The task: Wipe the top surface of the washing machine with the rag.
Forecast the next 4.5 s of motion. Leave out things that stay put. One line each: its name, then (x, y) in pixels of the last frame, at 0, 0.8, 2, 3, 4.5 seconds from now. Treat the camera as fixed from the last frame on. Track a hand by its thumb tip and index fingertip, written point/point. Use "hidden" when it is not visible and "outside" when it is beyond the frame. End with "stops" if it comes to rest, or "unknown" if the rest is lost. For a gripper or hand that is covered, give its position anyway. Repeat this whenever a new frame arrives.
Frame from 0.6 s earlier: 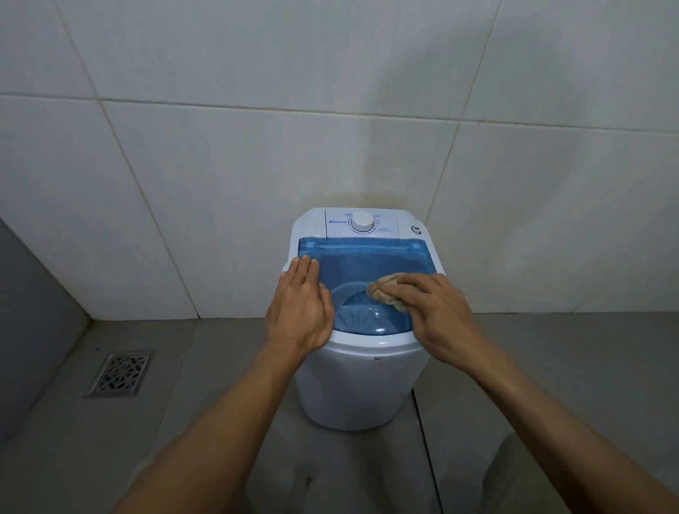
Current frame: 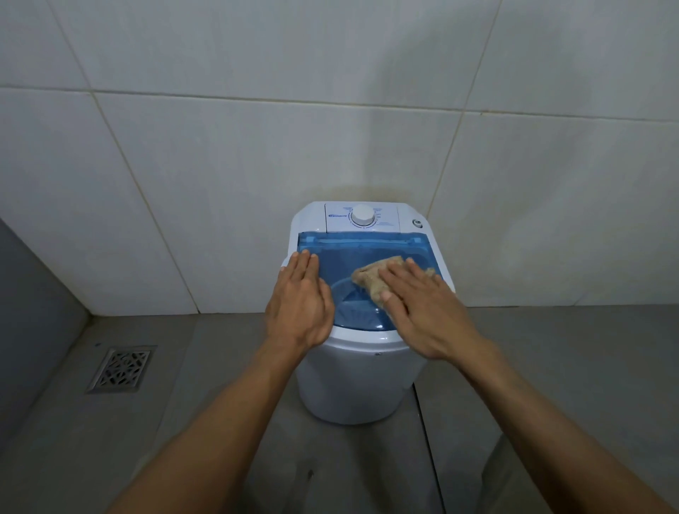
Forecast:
beige rag: (382, 280) (400, 236) (358, 260) (304, 239) (412, 241)
left hand: (320, 277)/(310, 252) (318, 279)/(311, 254) (317, 278)/(313, 250) (238, 250)/(267, 248) (301, 247)/(297, 238)
right hand: (388, 292)/(382, 265) (377, 234)/(380, 225) (329, 255)/(335, 234) (277, 240)/(277, 231) (410, 242)/(422, 224)

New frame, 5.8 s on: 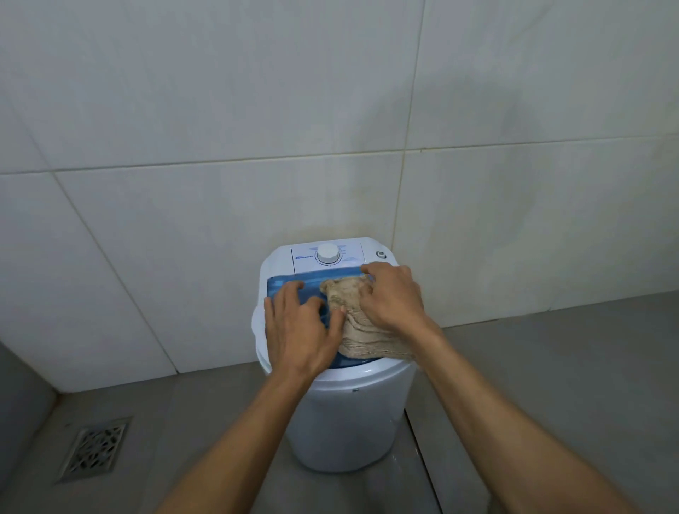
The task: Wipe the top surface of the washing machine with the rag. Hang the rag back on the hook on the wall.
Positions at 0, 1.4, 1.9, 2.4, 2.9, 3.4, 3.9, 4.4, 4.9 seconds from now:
beige rag: (361, 320) (278, 97) hidden hidden hidden hidden hidden hidden hidden
left hand: (339, 306)/(326, 311) (247, 92)/(229, 94) unknown
right hand: (366, 280)/(365, 265) (299, 53)/(316, 56) unknown

